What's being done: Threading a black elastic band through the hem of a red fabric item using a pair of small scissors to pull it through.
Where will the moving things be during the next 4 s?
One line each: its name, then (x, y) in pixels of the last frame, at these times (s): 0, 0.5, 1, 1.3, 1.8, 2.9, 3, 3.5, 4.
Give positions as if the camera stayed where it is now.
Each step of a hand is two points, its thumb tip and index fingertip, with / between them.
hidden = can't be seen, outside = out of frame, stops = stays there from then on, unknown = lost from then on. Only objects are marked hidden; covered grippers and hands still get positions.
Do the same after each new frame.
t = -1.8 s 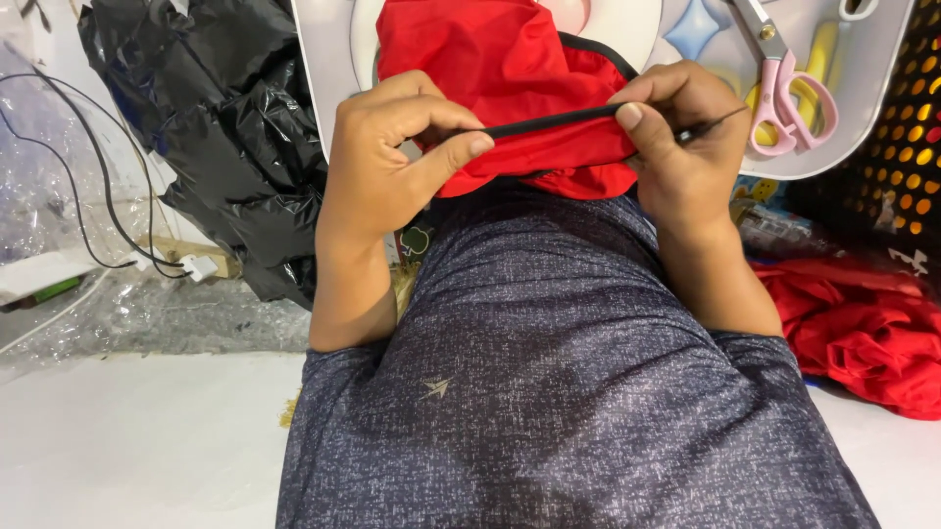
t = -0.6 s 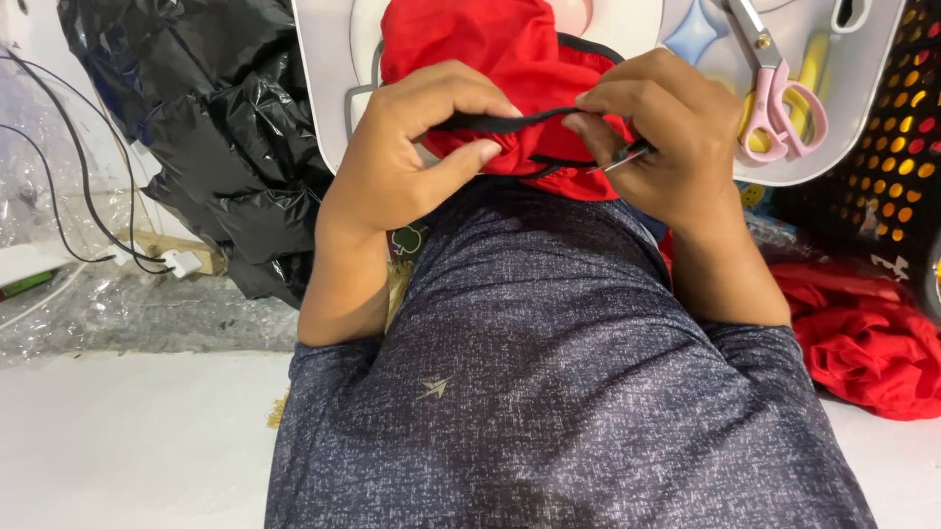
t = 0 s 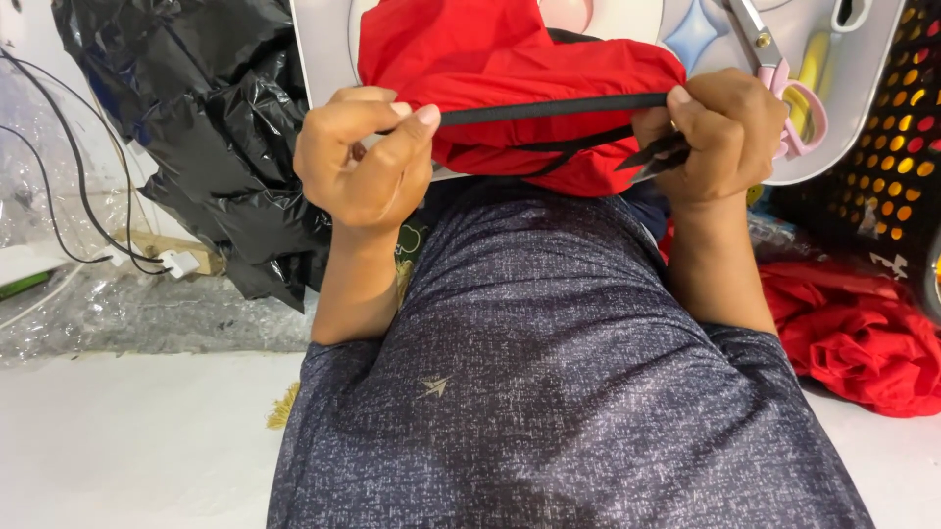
red garment with black elastic trim: (515, 88) (505, 87) (510, 95) (514, 95) (511, 97) (507, 75) (497, 69) (517, 80) (503, 80)
small black thread snips: (654, 156) (647, 170) (707, 111) (752, 88) (730, 102) (625, 151) (613, 162) (657, 143) (648, 171)
left hand: (426, 92)/(426, 125) (429, 96)/(440, 113) (473, 90)/(464, 75) (410, 64)/(421, 83) (435, 92)/(441, 110) (476, 142)/(483, 190) (478, 121)/(547, 139) (386, 69)/(439, 87) (373, 90)/(436, 92)
right hand: (654, 85)/(680, 106) (635, 101)/(656, 109) (639, 80)/(645, 75) (684, 57)/(695, 55) (660, 73)/(671, 75) (622, 78)/(643, 77) (605, 90)/(626, 90) (672, 74)/(674, 76) (663, 99)/(668, 110)

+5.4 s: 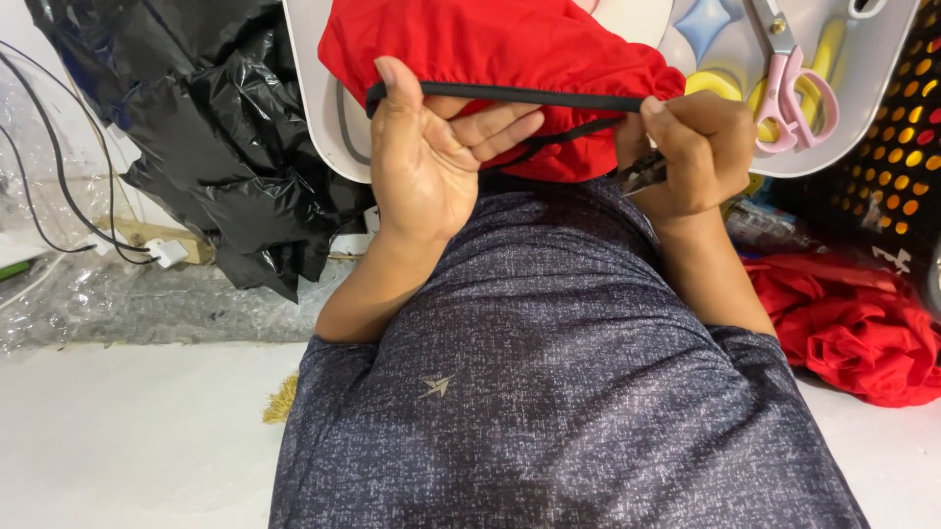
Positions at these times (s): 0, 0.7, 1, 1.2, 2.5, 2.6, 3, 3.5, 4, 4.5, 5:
red garment with black elastic trim: (503, 71) (502, 78) (503, 82) (501, 77) (519, 93) (519, 92) (535, 78) (543, 76) (525, 72) (517, 72) (525, 78)
small black thread snips: (644, 172) (658, 173) (649, 181) (625, 185) (764, 97) (765, 95) (670, 113) (621, 183) (646, 161) (680, 160) (709, 165)
left hand: (378, 83)/(452, 85) (379, 90)/(459, 71) (428, 99)/(443, 158) (457, 102)/(509, 131) (460, 104)/(463, 114) (460, 102)/(463, 116) (505, 102)/(519, 92) (464, 78)/(468, 91) (419, 56)/(408, 89) (464, 107)/(438, 121) (435, 103)/(419, 125)
right hand: (643, 97)/(653, 113) (670, 97)/(679, 122) (650, 105)/(660, 122) (608, 109)/(613, 110) (694, 73)/(704, 70) (693, 72)/(702, 69) (621, 64)/(642, 48) (612, 82)/(628, 100) (659, 66)/(672, 84) (683, 84)/(699, 108) (746, 93)/(739, 115)

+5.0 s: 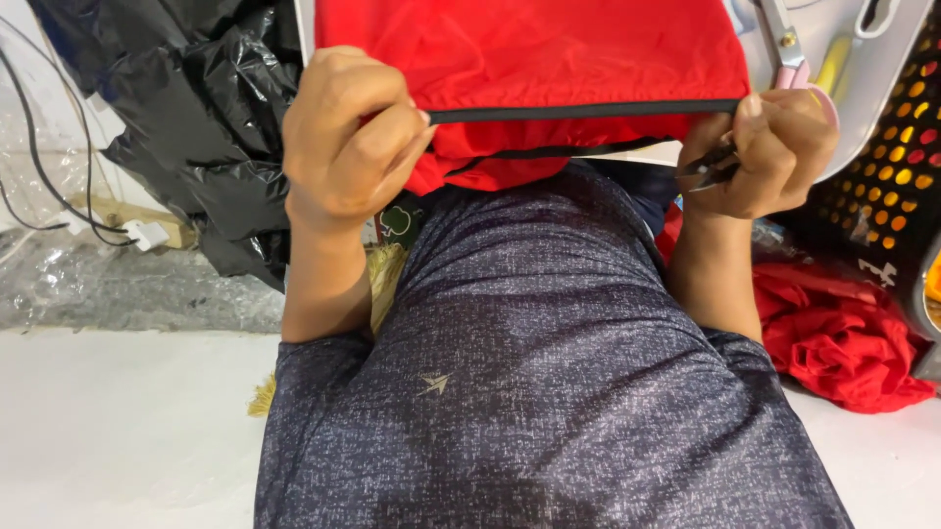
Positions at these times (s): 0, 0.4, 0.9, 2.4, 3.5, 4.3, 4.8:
red garment with black elastic trim: (529, 71) (521, 69) (516, 78) (544, 90) (541, 100) (538, 102) (525, 90)
small black thread snips: (709, 168) (701, 171) (682, 158) (824, 83) (796, 49) (696, 108) (564, 122)
left hand: (436, 93)/(419, 116) (410, 89)/(401, 124) (498, 134)/(470, 136) (475, 120)/(460, 109) (474, 133)/(499, 125) (489, 122)/(504, 109) (505, 126)/(520, 117)
right hand: (748, 96)/(742, 118) (731, 95)/(730, 121) (693, 88)/(696, 92) (745, 52)/(760, 43) (729, 48)/(721, 40) (693, 113)/(679, 72) (565, 131)/(575, 101)

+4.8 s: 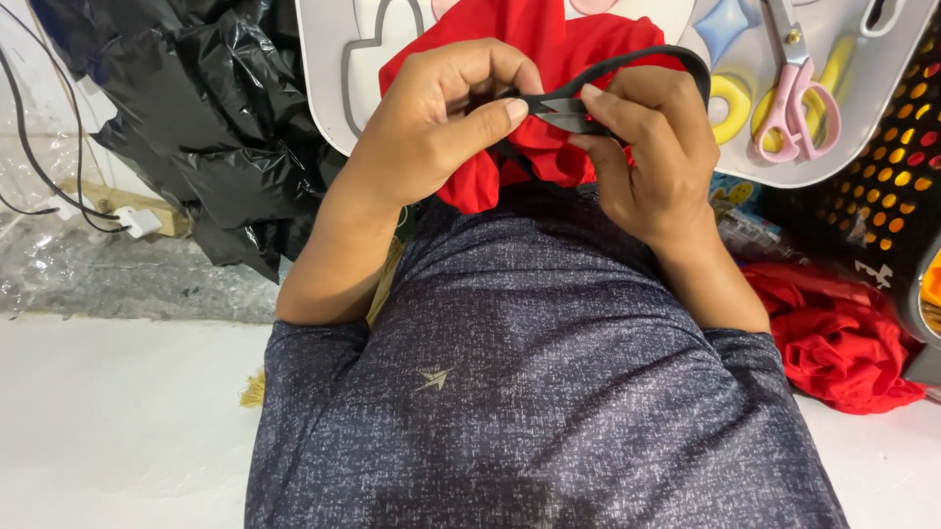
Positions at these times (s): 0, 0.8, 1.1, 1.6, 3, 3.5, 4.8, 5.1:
red garment with black elastic trim: (541, 81) (550, 66) (549, 66) (546, 71) (521, 41) (545, 57) (565, 77) (565, 77)
small black thread snips: (576, 116) (631, 134) (625, 135) (612, 135) (643, 73) (656, 109) (606, 140) (590, 141)
left hand: (519, 117)/(534, 108) (539, 143)/(544, 81) (538, 124)/(529, 98) (537, 113)/(531, 110) (574, 157)/(568, 155) (559, 134)/(550, 123) stops
right hand: (576, 125)/(589, 94) (588, 94)/(618, 86) (588, 94)/(616, 93) (588, 120)/(583, 81) (577, 85)/(606, 77) (632, 122)/(664, 64) (596, 150)/(625, 121) (586, 151)/(609, 121)

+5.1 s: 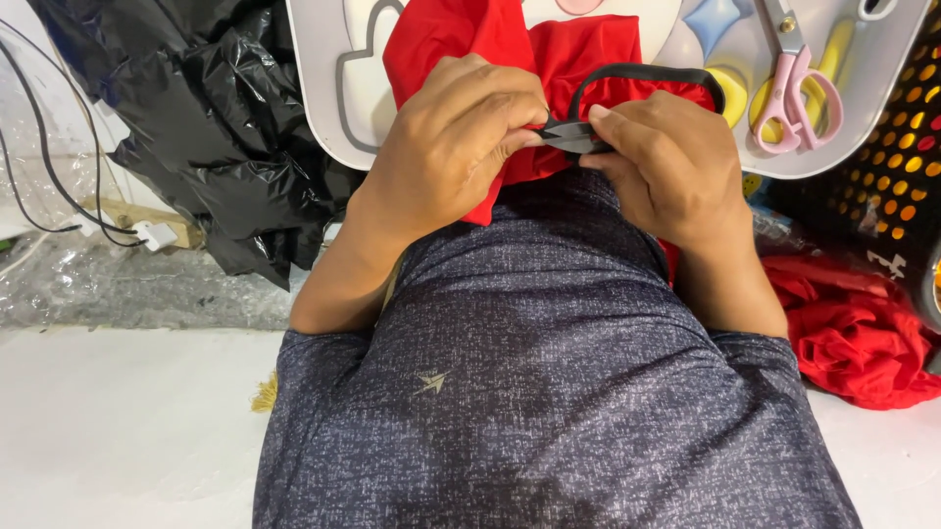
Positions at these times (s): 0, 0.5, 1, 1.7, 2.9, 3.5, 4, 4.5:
small black thread snips: (579, 138) (611, 128) (575, 137) (586, 142) (620, 175) (595, 220) (594, 205) (582, 148)
left hand: (545, 133)/(538, 123) (555, 136)/(538, 122) (554, 140)/(544, 122) (544, 140)/(532, 128) (547, 140)/(538, 132) (546, 125)/(547, 142) (543, 123)/(549, 134) (540, 119)/(531, 136)
right hand: (577, 149)/(597, 118) (606, 140)/(630, 108) (581, 147)/(593, 116) (572, 158)/(593, 123) (554, 161)/(600, 128) (580, 143)/(595, 157) (566, 148)/(590, 149) (569, 160)/(597, 128)

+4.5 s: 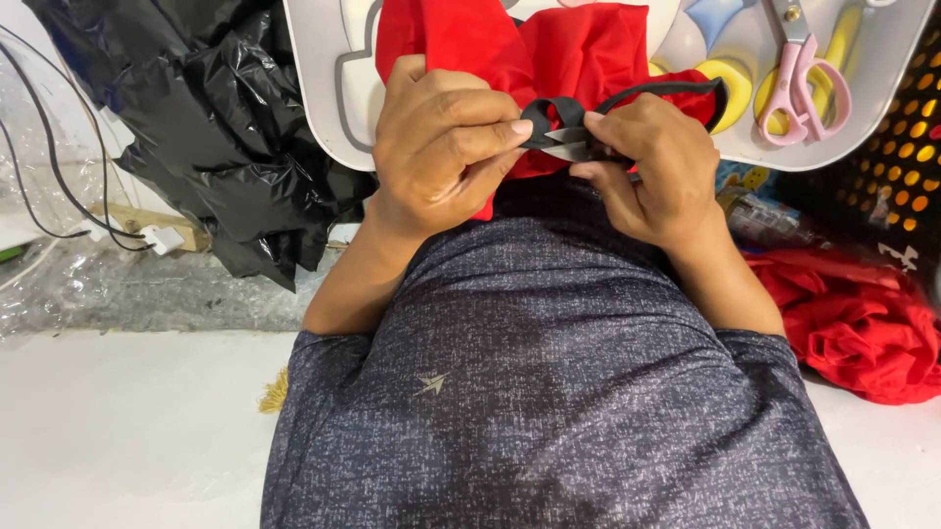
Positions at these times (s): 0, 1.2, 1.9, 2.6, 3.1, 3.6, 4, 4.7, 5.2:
red garment with black elastic trim: (535, 71) (534, 71) (533, 72) (532, 75) (532, 75) (531, 71) (538, 71) (541, 97) (538, 75)
small black thread snips: (579, 144) (573, 148) (572, 147) (572, 150) (581, 141) (642, 140) (607, 141) (710, 62) (608, 139)
left hand: (534, 117)/(524, 134) (535, 122)/(521, 146) (534, 120)/(519, 145) (532, 125)/(518, 143) (535, 120)/(518, 146) (531, 111)/(522, 114) (545, 118)/(538, 113) (486, 106)/(494, 89) (489, 81)/(483, 101)
right hand: (567, 157)/(594, 124) (562, 158)/(587, 132) (563, 155)/(588, 132) (558, 163)/(587, 131) (571, 148)/(602, 124) (600, 162)/(645, 115) (555, 119)/(571, 108) (650, 73)/(653, 59) (599, 80)/(610, 71)

